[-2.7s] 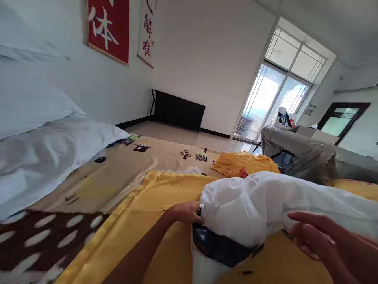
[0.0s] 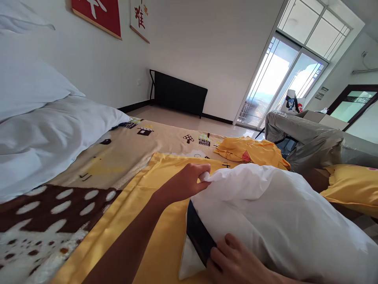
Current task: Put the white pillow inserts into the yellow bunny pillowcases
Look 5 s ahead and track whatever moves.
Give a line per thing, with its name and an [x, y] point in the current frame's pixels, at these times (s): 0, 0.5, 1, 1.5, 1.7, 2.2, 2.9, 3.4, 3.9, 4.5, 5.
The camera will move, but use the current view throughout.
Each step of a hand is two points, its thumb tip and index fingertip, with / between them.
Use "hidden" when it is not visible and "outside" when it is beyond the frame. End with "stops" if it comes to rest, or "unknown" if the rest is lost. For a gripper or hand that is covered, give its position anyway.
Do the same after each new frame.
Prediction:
white pillow insert: [278, 221] [275, 217] [283, 218] [294, 218] [294, 217] [298, 217] [289, 209] [292, 205] [290, 206] [295, 204] [294, 206]
left hand: [208, 182]/[203, 183] [207, 170]/[197, 173] [212, 176]/[203, 176] [222, 187]/[214, 184] [224, 197]/[218, 188] [214, 180]/[214, 176] [206, 169]/[206, 169] [211, 176]/[210, 170] [217, 179]/[216, 176] [211, 164]/[210, 162] unknown
right hand: [212, 260]/[215, 269] [188, 263]/[197, 270] [213, 233]/[208, 239] [229, 187]/[227, 189] [231, 185]/[229, 188] [243, 187]/[239, 186] [259, 212]/[252, 213] [253, 171]/[245, 169] [233, 178]/[229, 169] [263, 162]/[265, 171] [256, 175]/[258, 181]

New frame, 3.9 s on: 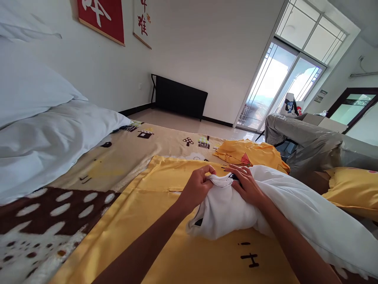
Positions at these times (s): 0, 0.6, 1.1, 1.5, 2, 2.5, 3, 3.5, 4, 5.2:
white pillow insert: [286, 209] [291, 207] [291, 209] [286, 208] [306, 200] [289, 198] [289, 205] [288, 206] [290, 213] [296, 219]
yellow bunny pillowcase: [201, 241] [201, 241] [201, 241] [201, 241] [203, 226] [199, 218] [200, 222] [200, 229] [198, 236] [200, 246]
left hand: [214, 182]/[213, 179] [209, 166]/[207, 164] unknown
right hand: [231, 181]/[227, 171] [261, 165]/[262, 173] [254, 178]/[255, 183] [245, 185]/[248, 191] [282, 158]/[289, 166] [251, 168]/[255, 174] [235, 180]/[239, 184] [234, 191]/[240, 196] [232, 212]/[240, 218] [229, 222]/[235, 229]

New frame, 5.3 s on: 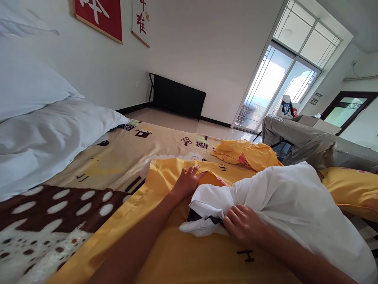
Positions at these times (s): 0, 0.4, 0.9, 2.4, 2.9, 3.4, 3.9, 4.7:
white pillow insert: [289, 215] [287, 211] [290, 212] [297, 219] [298, 218] [294, 220] [306, 229] [299, 240]
yellow bunny pillowcase: [198, 241] [198, 232] [206, 233] [217, 250] [212, 238] [207, 246] [214, 260] [196, 246]
left hand: [198, 180]/[206, 172] [191, 175]/[199, 173] [203, 174]/[210, 170] [208, 182]/[210, 179] [220, 181]/[219, 169] [215, 202]/[216, 191] [248, 184]/[243, 180] [239, 207]/[232, 202]
right hand: [226, 221]/[230, 227] [222, 195]/[227, 197] [218, 196]/[218, 197] [211, 191]/[210, 191] [206, 203]/[206, 204] [231, 209]/[227, 196] [224, 203]/[213, 200] [248, 202]/[247, 196]

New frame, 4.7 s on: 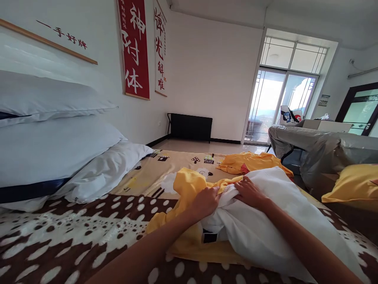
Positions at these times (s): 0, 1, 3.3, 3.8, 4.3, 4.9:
white pillow insert: [278, 221] [285, 223] [233, 169] [227, 180] [227, 176] [230, 175]
yellow bunny pillowcase: [192, 217] [189, 218] [199, 185] [191, 193] [190, 190] [194, 188]
left hand: [221, 193]/[220, 193] [229, 192]/[226, 191] [191, 172]/[193, 174] [187, 174]/[189, 174] [184, 173]/[182, 172] [187, 186]/[182, 184]
right hand: [235, 195]/[236, 191] [230, 187]/[230, 185] [212, 173]/[213, 173] [205, 209]/[203, 204] [210, 188]/[211, 187] [202, 177]/[205, 183]

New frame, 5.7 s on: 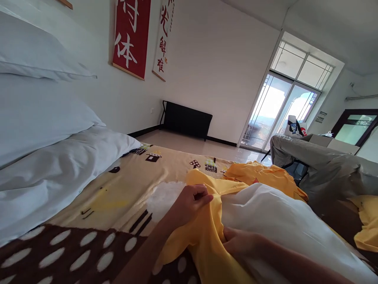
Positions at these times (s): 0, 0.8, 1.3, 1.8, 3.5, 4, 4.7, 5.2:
white pillow insert: [283, 233] [295, 240] [294, 238] [301, 230] [288, 245] [273, 225] [291, 218] [291, 218]
yellow bunny pillowcase: [207, 233] [207, 238] [204, 236] [215, 241] hidden [204, 222] [215, 222] [213, 220]
left hand: [213, 196]/[202, 204] [198, 205]/[192, 211] [192, 192]/[190, 188] [188, 197]/[184, 197] unknown
right hand: [212, 256]/[207, 257] [246, 278]/[242, 279] [252, 282]/[239, 270] [244, 230]/[249, 234] [268, 199]/[271, 203] [256, 179]/[257, 172] [234, 202]/[240, 212] [234, 207]/[229, 208]

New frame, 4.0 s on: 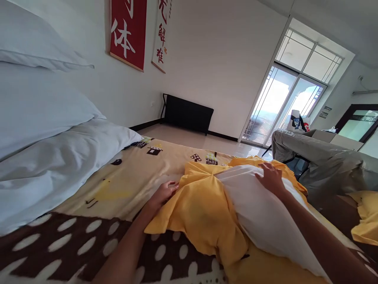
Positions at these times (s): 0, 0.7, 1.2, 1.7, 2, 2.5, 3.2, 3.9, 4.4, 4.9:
white pillow insert: [272, 217] [290, 211] stops
yellow bunny pillowcase: [204, 213] [215, 213] [213, 211] [221, 209] [226, 208] [219, 206] [232, 212] [229, 213] [231, 213] [234, 212]
left hand: [182, 184]/[179, 183] [195, 200]/[196, 196] [183, 183]/[184, 181] unknown
right hand: [257, 172]/[258, 166] [234, 194]/[239, 204] [233, 199]/[229, 200] [249, 190]/[249, 194] [204, 215]/[207, 208] [222, 222]/[227, 227] [221, 196]/[218, 196] [221, 196]/[218, 189] [224, 195]/[217, 194] [223, 194]/[218, 195]

